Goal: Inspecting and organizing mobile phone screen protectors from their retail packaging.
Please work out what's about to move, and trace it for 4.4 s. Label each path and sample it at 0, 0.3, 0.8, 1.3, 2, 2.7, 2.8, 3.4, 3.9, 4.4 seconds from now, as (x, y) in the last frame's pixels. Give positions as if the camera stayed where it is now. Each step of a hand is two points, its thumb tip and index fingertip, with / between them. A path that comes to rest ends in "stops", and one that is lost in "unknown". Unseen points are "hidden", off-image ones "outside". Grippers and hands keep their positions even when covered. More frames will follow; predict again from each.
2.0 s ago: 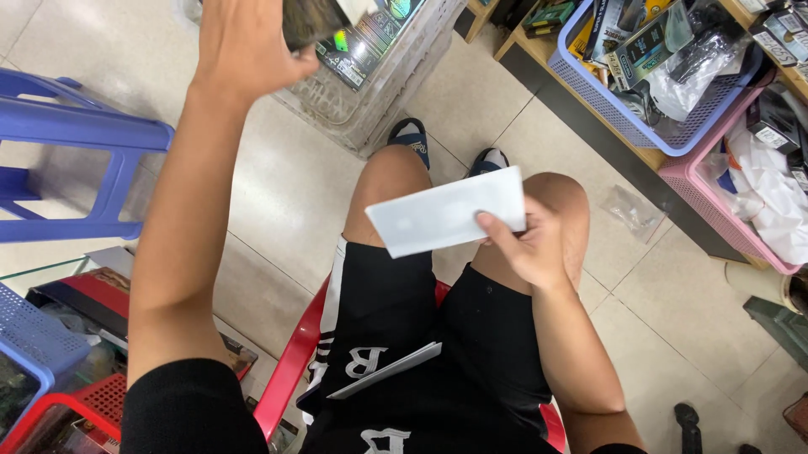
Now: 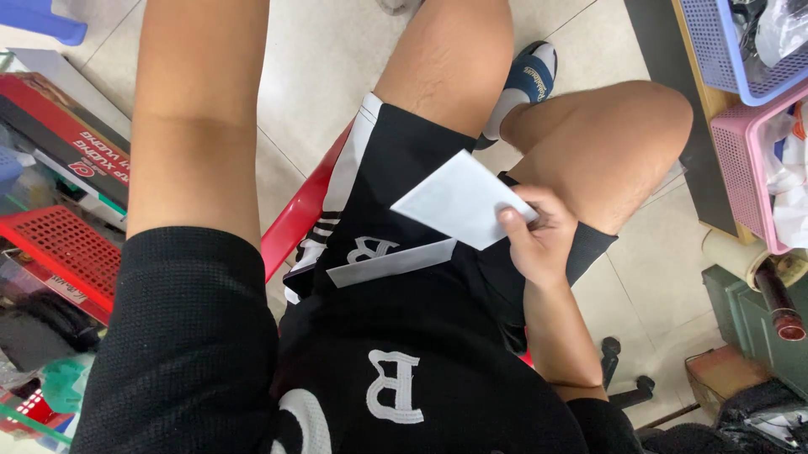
white paper sleeve: (463, 202) (466, 196) (547, 206) (560, 180) (565, 195) (563, 213) (564, 216) (557, 214) (541, 206) (527, 162)
black screen protector with white gorilla print: hidden hidden hidden hidden hidden hidden hidden hidden (742, 250) (591, 188)
right hand: (502, 210)/(506, 199) (507, 206)/(516, 190) (537, 207)/(608, 166) (639, 169)/(630, 167) (608, 207)/(626, 186) (611, 246)/(637, 225) (611, 259)/(640, 234) (617, 248)/(629, 226) outside (690, 137)/(678, 141)

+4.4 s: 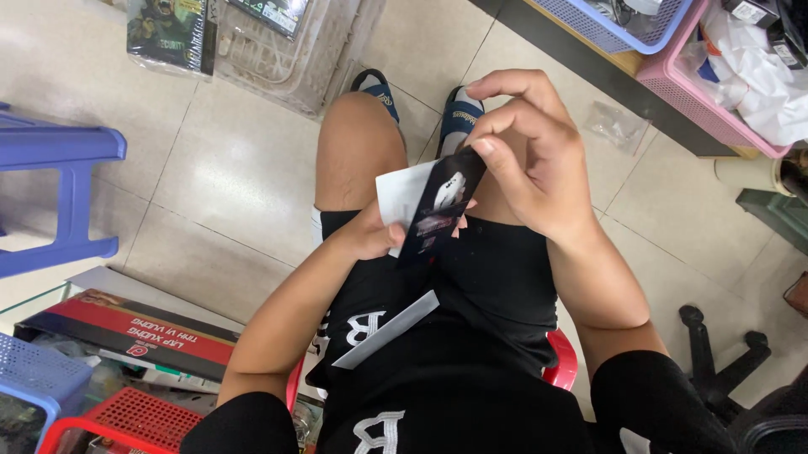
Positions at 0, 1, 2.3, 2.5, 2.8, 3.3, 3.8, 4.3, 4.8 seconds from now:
white paper sleeve: (404, 202) (376, 146) (445, 221) (446, 218) (447, 217) (448, 219) (444, 217) (444, 212) (416, 212)
black screen protector with white gorilla print: (439, 206) (419, 156) (637, 247) (588, 253) (581, 249) (578, 242) (542, 228) (516, 216) (427, 195)
left hand: (392, 232)/(460, 186) (368, 165)/(418, 163) (441, 216)/(438, 206) (438, 208)/(439, 203) (435, 206)/(440, 202) (438, 207)/(442, 202) (437, 206)/(440, 197) (445, 213)/(443, 198) (411, 212)/(409, 198)
right hand: (483, 138)/(480, 144) (414, 275)/(382, 219) (670, 243)/(723, 233) (636, 254)/(698, 245) (620, 262)/(691, 247) (621, 246)/(687, 232) (597, 227)/(659, 213) (548, 219)/(615, 195) (446, 216)/(459, 187)

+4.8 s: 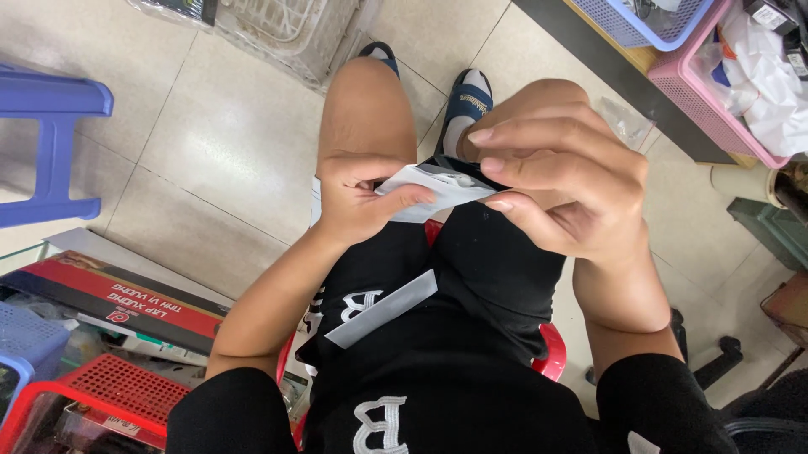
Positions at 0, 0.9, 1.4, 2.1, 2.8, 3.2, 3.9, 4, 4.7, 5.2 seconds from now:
white paper sleeve: (432, 193) (446, 153) (451, 146) (455, 165) (466, 178) (473, 172) (475, 186) (470, 178) (470, 182) (457, 202)
left hand: (427, 192)/(425, 177) (415, 164)/(437, 160) (421, 166)/(421, 163) (420, 172)/(425, 160) (430, 175)/(439, 164) (432, 177)/(442, 164) (438, 186)/(443, 172) (435, 188)/(438, 171) (409, 206)/(483, 194) (436, 244)/(486, 186)
right hand: (474, 195)/(493, 165) (495, 115)/(498, 99) (503, 118)/(512, 102) (489, 173)/(511, 167) (492, 186)/(526, 165) (519, 180)/(546, 171) (510, 189)/(545, 165) (517, 172)/(538, 159) (520, 147)/(528, 138) (473, 217)/(491, 194)

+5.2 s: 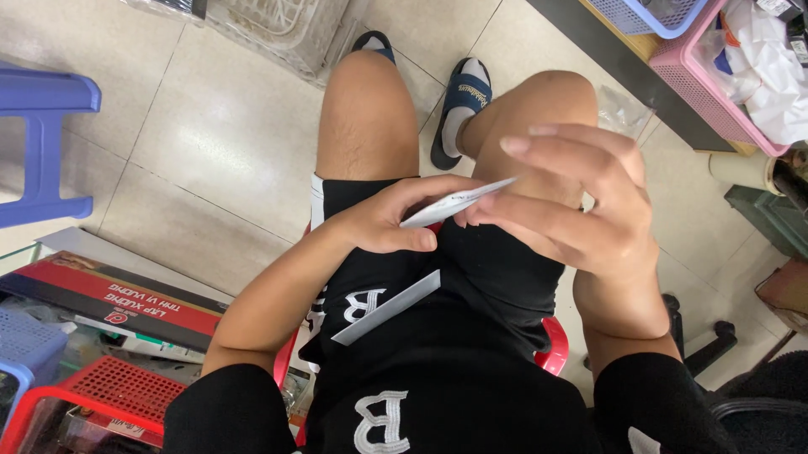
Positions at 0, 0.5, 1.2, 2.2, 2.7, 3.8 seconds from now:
white paper sleeve: (454, 204) (457, 212) (491, 194) (463, 205) (460, 202) (431, 159)
left hand: (434, 247)/(483, 187) (450, 265)/(488, 189) (469, 260)/(463, 159) (455, 214)/(452, 203) (445, 216)/(444, 205) (368, 152)/(365, 137)
right hand: (471, 219)/(490, 197) (488, 224)/(497, 205) (504, 215)/(521, 196) (479, 223)/(472, 204) (466, 225)/(464, 204) (558, 157)/(497, 127)

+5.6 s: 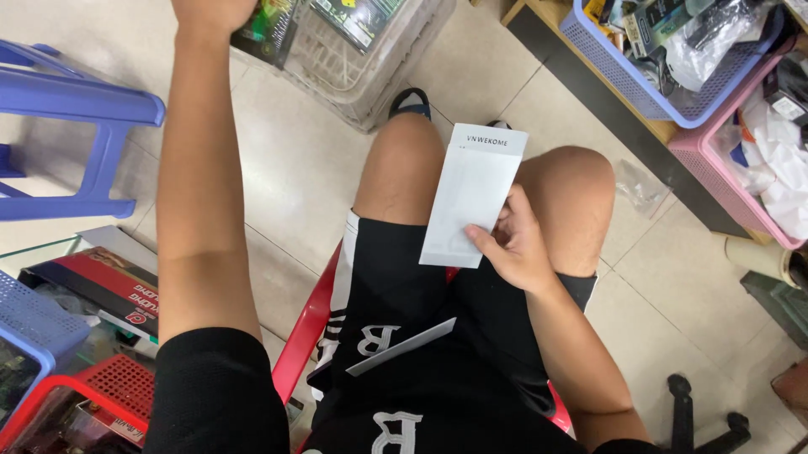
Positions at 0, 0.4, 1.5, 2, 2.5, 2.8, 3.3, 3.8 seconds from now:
white paper sleeve: (472, 195) (492, 179) (638, 378) (590, 402) (516, 319) (487, 294) (464, 271) (470, 277)
green gorilla-print retail box: hidden (266, 18) (443, 298) (432, 304) (428, 295) (431, 290) stops
right hand: (469, 230)/(481, 190) (480, 213)/(496, 172) (636, 353)/(661, 333) (569, 371)/(595, 330) (502, 308)/(529, 287) (494, 291)/(499, 270) (476, 271)/(481, 247) (486, 275)/(475, 258)

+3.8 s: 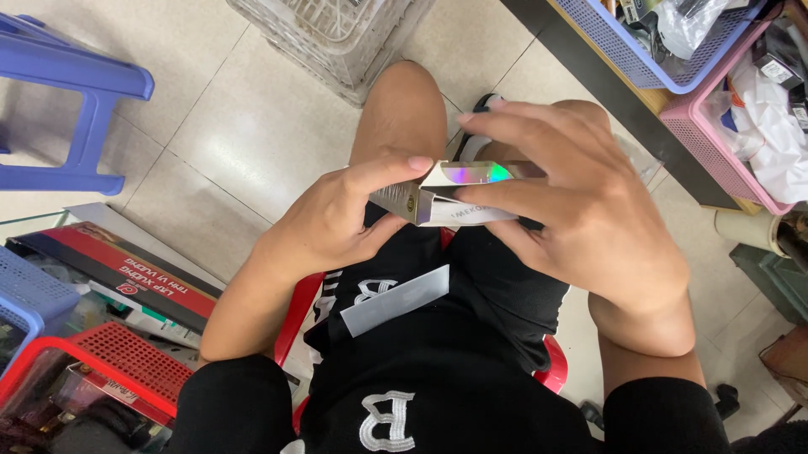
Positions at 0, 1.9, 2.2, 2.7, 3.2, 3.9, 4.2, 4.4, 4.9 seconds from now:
white paper sleeve: (395, 301) (408, 256) (479, 177) (501, 146) (515, 167) (484, 116) (455, 106) (426, 96) (455, 105)
black screen protector with white gorilla print: hidden hidden hidden hidden hidden (486, 165) (453, 120) (428, 113) (451, 119)
green gorilla-print retail box: (429, 195) hidden outside outside outside outside hidden hidden hidden
left hand: (420, 214)/(415, 159) (321, 61)/(287, 17) (453, 207)/(509, 183) (471, 192)/(502, 168) (479, 211)/(516, 176) (446, 162)/(503, 176) (409, 116)/(476, 135) (375, 93)/(461, 96) (398, 111)/(459, 108)
right hand: (483, 211)/(472, 189) (449, 257)/(453, 244) (509, 153)/(540, 134) (572, 127)/(540, 131) (537, 173)/(541, 160) (530, 112)/(534, 116) (446, 226)/(439, 174) (416, 242)/(389, 196) (453, 219)/(421, 150)

